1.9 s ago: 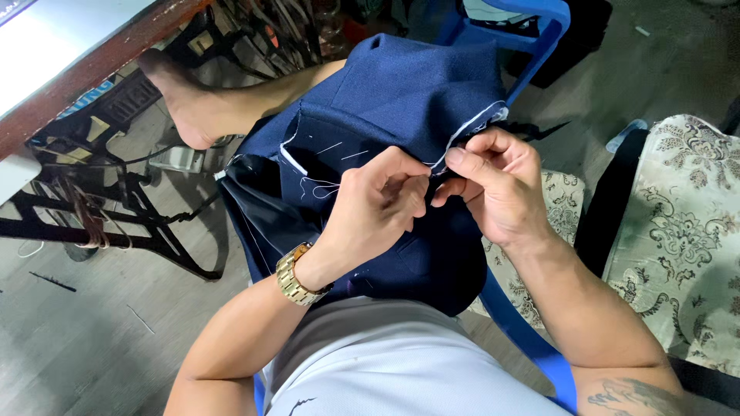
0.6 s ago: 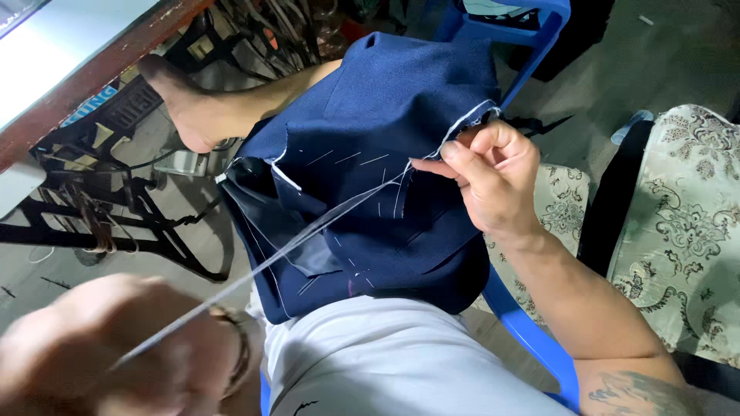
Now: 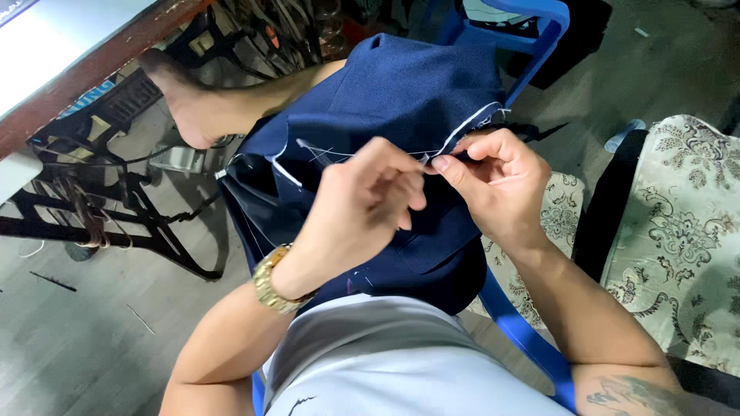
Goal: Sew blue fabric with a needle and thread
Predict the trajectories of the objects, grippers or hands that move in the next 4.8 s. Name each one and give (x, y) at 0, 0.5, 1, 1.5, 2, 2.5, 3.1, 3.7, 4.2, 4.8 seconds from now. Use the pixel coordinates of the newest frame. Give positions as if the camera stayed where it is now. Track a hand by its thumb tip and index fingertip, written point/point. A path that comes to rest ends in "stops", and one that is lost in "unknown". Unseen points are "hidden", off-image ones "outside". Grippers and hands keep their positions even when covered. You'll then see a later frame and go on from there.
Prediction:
needle with white thread: (410, 164) (429, 168) (433, 173) (434, 174) (448, 171) (317, 198) (411, 169) (430, 171) (434, 171) (432, 177)
left hand: (382, 204)/(415, 175) (423, 176)/(419, 188) (421, 177)/(431, 175) (425, 180)/(425, 182) (417, 183)/(450, 168) (199, 227)/(219, 251) (368, 197)/(394, 176) (420, 179)/(422, 188) (418, 175)/(426, 182) (415, 176)/(419, 181)
right hand: (441, 161)/(466, 163) (438, 164)/(462, 177) (458, 156)/(477, 154) (454, 162)/(478, 159) (444, 179)/(466, 185) (449, 160)/(466, 171) (439, 164)/(462, 159) (442, 165)/(465, 173) (458, 157)/(478, 161) (449, 166)/(475, 173)

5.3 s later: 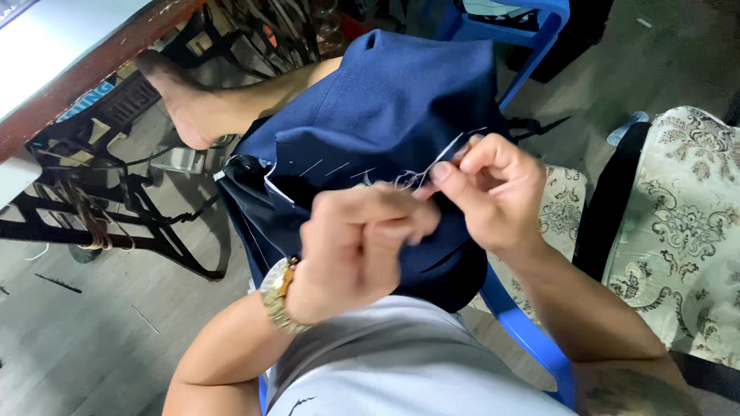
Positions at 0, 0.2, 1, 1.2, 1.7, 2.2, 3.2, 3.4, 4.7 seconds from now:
needle with white thread: (412, 185) (352, 233) (421, 170) (434, 170) (434, 165) (436, 166) stops
left hand: (400, 206)/(414, 228) (210, 326)/(230, 279) (406, 187)/(410, 184) (421, 180)/(424, 187) (426, 174)/(426, 182) (423, 172)/(427, 177) (421, 176)/(421, 182) (429, 181)/(431, 169) (418, 186)/(427, 188)
right hand: (441, 171)/(465, 185) (442, 174)/(467, 180) (441, 161)/(471, 159) (445, 162)/(471, 161) (442, 165)/(465, 179) (452, 160)/(474, 160) (449, 163)/(473, 161) (451, 169)/(475, 164) (449, 161)/(474, 159)

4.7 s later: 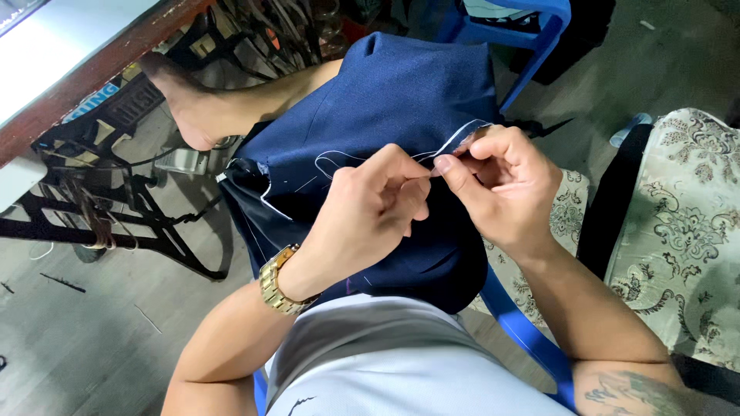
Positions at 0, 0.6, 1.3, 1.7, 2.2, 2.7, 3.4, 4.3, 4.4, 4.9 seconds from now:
navy blue fabric garment: (372, 150) (371, 150) (373, 149) (373, 151) (371, 160) (367, 165) (368, 153) stops
needle with white thread: (430, 172) (425, 166) (435, 169) (431, 172) (396, 212) (309, 163) (418, 173) (431, 172) (431, 172) (449, 167)
left hand: (413, 186)/(421, 189) (414, 178)/(416, 184) (421, 173)/(423, 179) (410, 168)/(416, 180) (334, 231)/(365, 281) (220, 252)/(283, 198) (405, 187)/(412, 190) (417, 179)/(420, 183) (420, 179)/(421, 184) (421, 180)/(439, 169)
right hand: (444, 162)/(469, 159) (438, 165)/(460, 175) (451, 155)/(479, 155) (448, 162)/(475, 167) (449, 161)/(472, 158) (432, 169)/(461, 162) (437, 169)/(464, 175) (450, 157)/(474, 165) (450, 159)/(475, 169) (443, 172)/(469, 186)

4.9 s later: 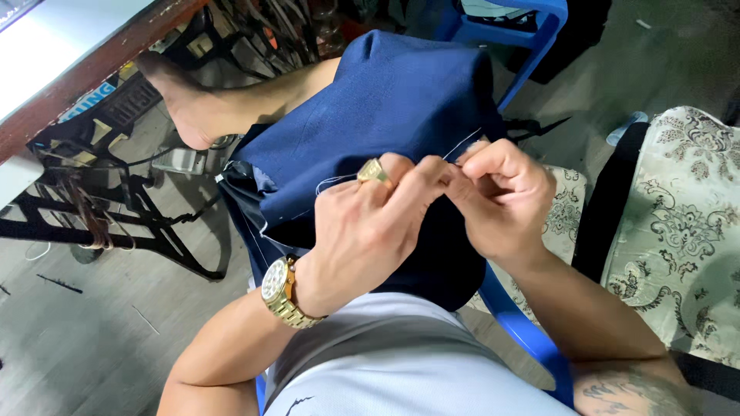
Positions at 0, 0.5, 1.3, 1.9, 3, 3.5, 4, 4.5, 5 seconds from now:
navy blue fabric garment: (372, 150) (370, 164) (368, 151) (364, 149) (364, 149) (367, 151) (368, 157) (370, 166) (361, 155)
needle with white thread: (449, 165) (355, 235) (422, 173) (420, 171) (432, 166) (432, 172) (419, 178) (304, 176) (408, 182)
left hand: (420, 178)/(438, 167) (259, 307)/(224, 343) (412, 187)/(414, 192) (406, 183)/(406, 185) (418, 180)/(418, 184) (419, 183)/(417, 186) (403, 218)/(417, 226) (50, 299)/(133, 245) (395, 196)/(399, 196)
right hand: (442, 170)/(468, 184) (454, 136)/(481, 141) (439, 161)/(465, 146) (442, 163)/(477, 159) (453, 154)/(477, 152) (454, 153)/(483, 160) (442, 152)/(471, 160) (452, 136)/(476, 135) (420, 170)/(440, 158)

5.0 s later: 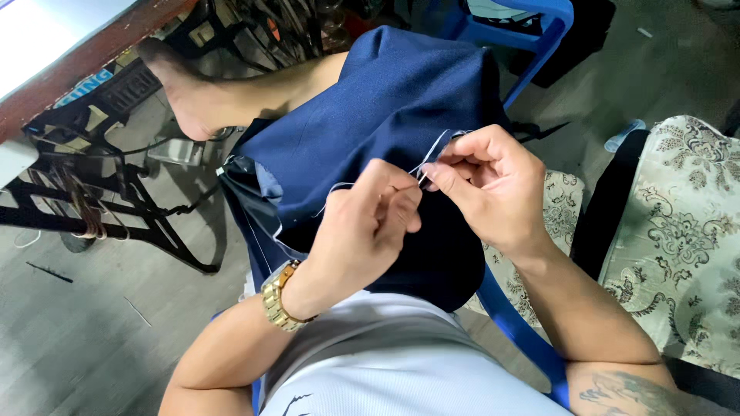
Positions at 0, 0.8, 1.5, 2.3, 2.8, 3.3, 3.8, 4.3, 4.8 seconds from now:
needle with white thread: (419, 181) (428, 170) (424, 174) (403, 240) (420, 160) (424, 167) (434, 161) (437, 170) (441, 159)
left hand: (404, 195)/(408, 195) (410, 183)/(415, 186) (408, 180)/(409, 186) (303, 342)/(309, 334) (388, 180)/(405, 169) (412, 179)/(410, 182) (420, 167)/(420, 174) (424, 177)/(423, 180) (421, 174)/(440, 170)
right hand: (429, 170)/(450, 159) (439, 175)/(465, 169) (451, 160)/(470, 153) (461, 128)/(482, 129) (439, 154)/(467, 137) (446, 153)/(468, 150) (450, 155)/(477, 148) (450, 157)/(466, 154) (440, 164)/(457, 158)

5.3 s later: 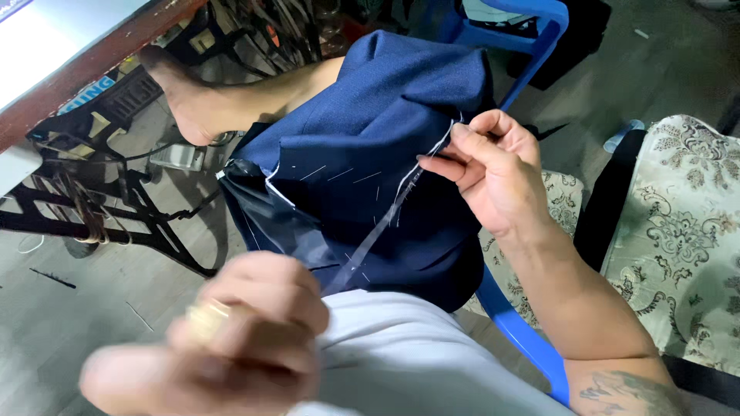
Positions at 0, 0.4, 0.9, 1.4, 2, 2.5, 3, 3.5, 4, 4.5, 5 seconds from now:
needle with white thread: (364, 248) (408, 181) (417, 171) (423, 169) (418, 179) (412, 209) (385, 163) (414, 171) (420, 169) (422, 174) (425, 163)
left hand: (234, 305)/(220, 292) (366, 207)/(395, 186) (404, 184)/(401, 184) (408, 179)/(410, 181) (407, 188)/(404, 192) (402, 265)/(405, 276) (348, 167)/(362, 168) (402, 186)/(402, 184) (406, 179)/(409, 178) (409, 185)/(410, 181) (415, 201)/(435, 201)
right hand: (454, 129)/(473, 132) (450, 136)/(462, 138) (432, 164)/(450, 149) (437, 163)/(455, 152) (442, 161)/(458, 157) (449, 139)/(467, 142) (429, 156)/(448, 143) (437, 156)/(455, 150) (437, 159)/(453, 150) (440, 158)/(456, 154) (435, 159)/(454, 166)

